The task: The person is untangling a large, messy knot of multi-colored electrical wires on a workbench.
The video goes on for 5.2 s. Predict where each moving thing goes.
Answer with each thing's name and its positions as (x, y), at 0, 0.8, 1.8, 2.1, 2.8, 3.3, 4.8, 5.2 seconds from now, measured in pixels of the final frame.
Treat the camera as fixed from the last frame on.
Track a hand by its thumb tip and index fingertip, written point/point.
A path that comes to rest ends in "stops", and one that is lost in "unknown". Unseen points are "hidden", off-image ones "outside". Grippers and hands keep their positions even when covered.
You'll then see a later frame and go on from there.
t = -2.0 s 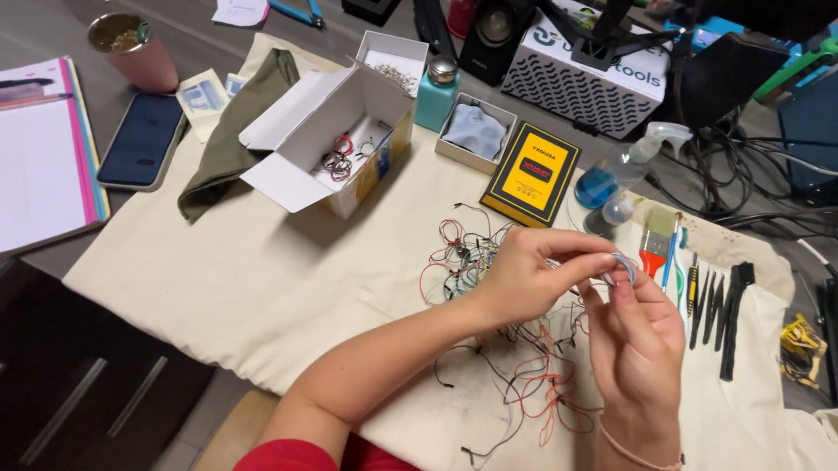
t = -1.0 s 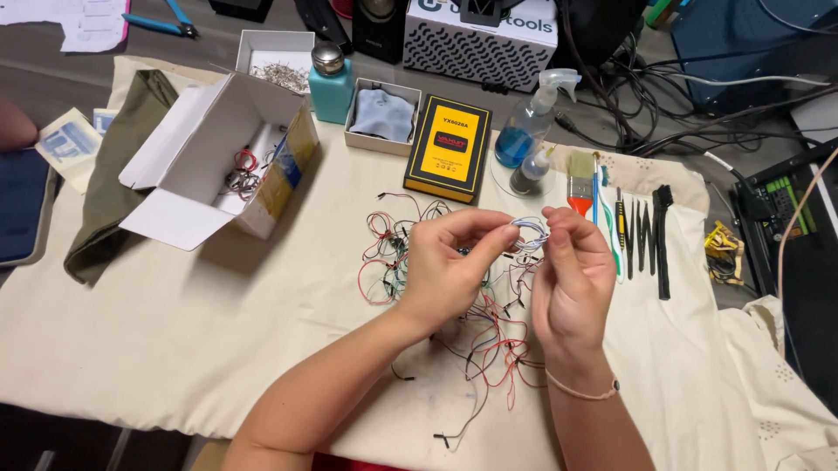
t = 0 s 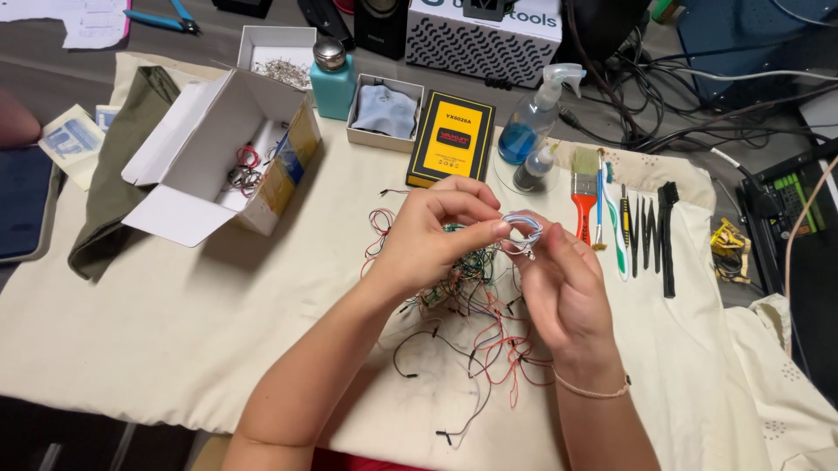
light blue and white wire: (522, 233) (246, 177) stops
black wire: hidden hidden (508, 210) (527, 209) (404, 194) hidden (489, 209) (526, 271)
tangle of multi-colored wires: (458, 272) (458, 272) (459, 271) (469, 267) (451, 265) (482, 272) stops
left hand: (505, 232)/(506, 218) (210, 155)/(231, 178) (488, 204)/(500, 217) (481, 212)/(489, 210) (284, 143)/(314, 145) (502, 249)/(512, 279) (491, 217)/(487, 220) (517, 300)/(539, 305)
right hand: (556, 225)/(522, 223) (503, 235)/(496, 220) (526, 229)/(528, 226) (580, 216)/(577, 215) (474, 263)/(469, 268) (506, 254)/(518, 194) (496, 269)/(479, 267) (531, 240)/(522, 251)

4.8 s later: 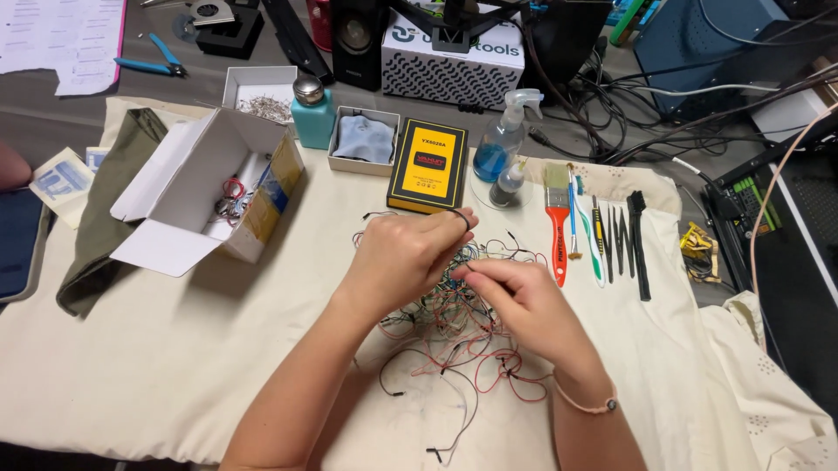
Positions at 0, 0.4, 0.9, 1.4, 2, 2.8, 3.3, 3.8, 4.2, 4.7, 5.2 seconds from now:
black wire: (463, 225) (501, 281) (473, 257) (478, 319) (483, 254) (479, 252) (497, 267) (492, 252) (498, 242) (493, 238) (465, 231)
left hand: (465, 232)/(462, 235) (492, 308)/(513, 311) (457, 250)/(446, 275) (474, 340)/(483, 342) (478, 248)/(489, 263) (466, 250)/(474, 238) (487, 267)/(495, 257) (482, 251)/(486, 241) (489, 245)/(485, 243) (478, 241)/(481, 231) (449, 223)/(456, 211)
right hand: (475, 281)/(460, 280) (505, 252)/(498, 263) (487, 258)/(478, 252) (484, 317)/(484, 308) (491, 255)/(492, 251) (493, 255)/(497, 245) (514, 247)/(508, 250) (506, 246)/(504, 231) (512, 248)/(513, 222) (486, 248)/(508, 227) (525, 246)/(524, 241)

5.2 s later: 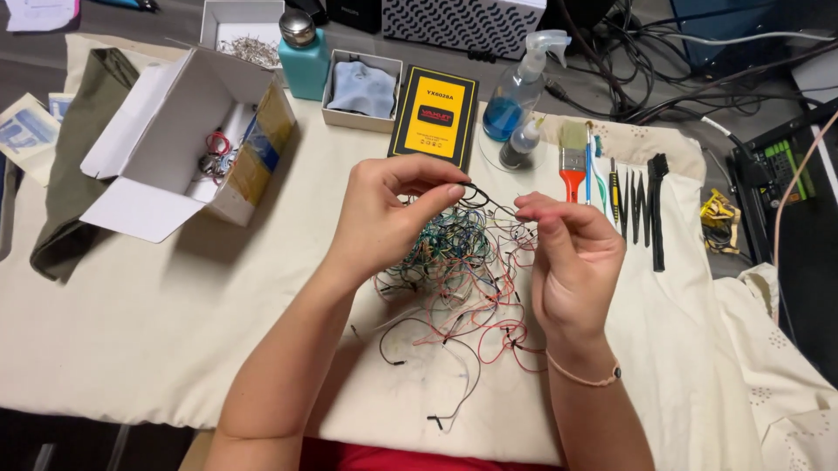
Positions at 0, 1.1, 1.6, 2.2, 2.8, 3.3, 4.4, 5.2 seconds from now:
black wire: (475, 198) (234, 95) (220, 130) (205, 170) stops
red wire: hidden hidden hidden hidden (493, 206) (493, 200) (475, 211) (503, 220)
left hand: (458, 188)/(467, 174) (227, 96)/(223, 91) (220, 116)/(190, 108) (459, 238)/(454, 231) (430, 190)/(446, 169) (438, 194)/(443, 208) (447, 201)/(451, 167) (487, 222)/(502, 163)
right hand: (542, 215)/(541, 209) (509, 209)/(508, 177) (443, 289)/(430, 282) (474, 250)/(476, 248) (531, 213)/(522, 203) (545, 203)/(541, 187) (502, 207)/(499, 205) (522, 223)/(515, 221)

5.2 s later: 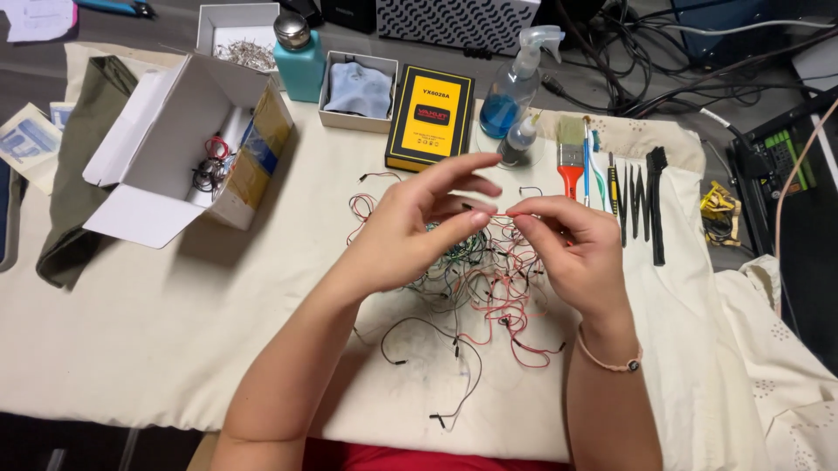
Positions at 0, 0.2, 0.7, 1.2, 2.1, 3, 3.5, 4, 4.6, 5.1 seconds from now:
red wire: (501, 215) (509, 218) (484, 214) (508, 243) (496, 295) (495, 249) (498, 227) (489, 214) (487, 221) (493, 205)
left hand: (485, 216)/(498, 158) (496, 244)/(509, 248) (477, 191)/(497, 182) (507, 256)/(525, 265) (482, 315)/(476, 340) (499, 267)/(491, 295) (491, 237)/(491, 227) (478, 217)/(490, 205) (474, 209)/(487, 205) (476, 203)/(484, 199)
right hand: (520, 217)/(513, 216) (520, 205)/(514, 200) (499, 242)/(481, 239) (522, 209)/(512, 248) (528, 221)/(510, 236) (496, 238)/(487, 233) (499, 233)/(500, 223) (497, 220)/(497, 207) (496, 212)/(500, 195) (490, 218)/(514, 196)

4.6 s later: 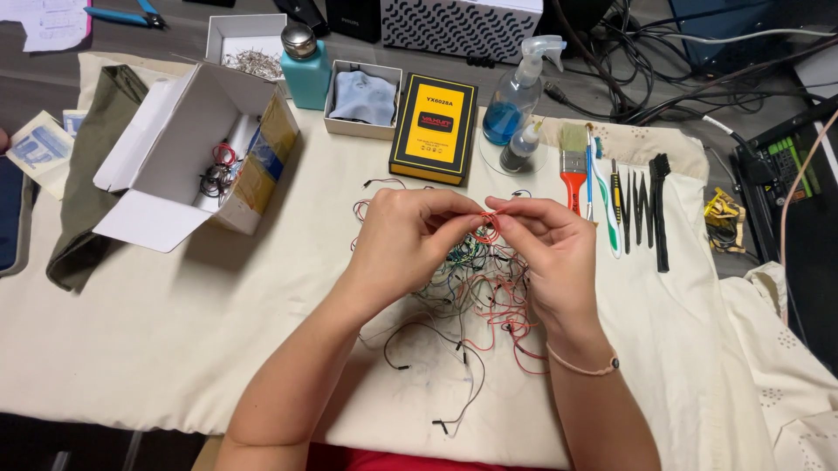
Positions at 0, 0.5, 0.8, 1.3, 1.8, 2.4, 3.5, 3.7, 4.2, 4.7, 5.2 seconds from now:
red wire: (486, 229) (492, 213) (486, 207) (497, 206) (501, 204) (498, 204) (309, 117) (205, 141) (208, 163) (211, 183) (211, 183)
dark blue and brown wire strand: hidden hidden hidden hidden hidden hidden hidden hidden hidden (503, 205) (498, 229)
tangle of multi-colored wires: (466, 262) (466, 262) (466, 262) (466, 262) (466, 262) (466, 262) (466, 262) (466, 262) (466, 262) (466, 262) (450, 249)
left hand: (473, 217)/(485, 213) (475, 211)/(482, 208) (469, 197)/(477, 193) (485, 207)/(490, 204) (482, 207)/(490, 200) (478, 209)/(486, 203) (304, 121)/(307, 118) (195, 135)/(197, 139) (186, 185)/(204, 183) (496, 210)/(505, 220) (447, 199)/(438, 214)
right hand: (495, 220)/(499, 203) (489, 227)/(513, 204) (506, 216)/(518, 216) (502, 203)/(504, 202) (509, 208)/(501, 195) (513, 203)/(508, 197) (561, 190)/(537, 188) (564, 188)/(546, 195) (510, 218)/(518, 207) (515, 208)/(510, 201) (526, 213)/(532, 221)

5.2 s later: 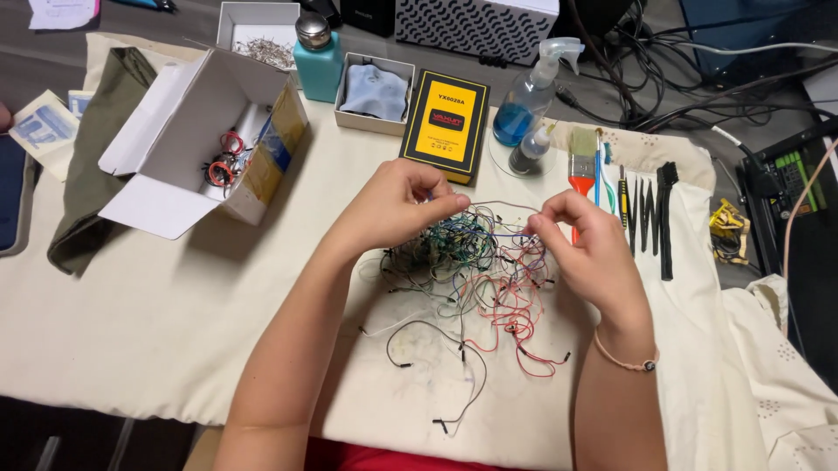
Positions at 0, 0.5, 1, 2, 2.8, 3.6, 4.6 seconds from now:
dark blue and brown wire strand: (508, 233) (549, 187) (590, 233) (497, 202) (487, 192) (516, 258) (523, 244)
tangle of multi-colored wires: (461, 251) (446, 244) (453, 247) (466, 266) stops
left hand: (458, 200)/(448, 215) (432, 159)/(446, 175) (405, 180)/(418, 179) (508, 208)/(523, 180) (486, 183)/(508, 160) (508, 274)/(526, 280) (522, 246)/(529, 269)
right hand: (536, 218)/(542, 226) (741, 190)/(719, 195) (779, 217)/(764, 211) (508, 252)/(491, 243) (501, 231)/(482, 263) (552, 208)/(540, 218) (529, 224)/(523, 251)

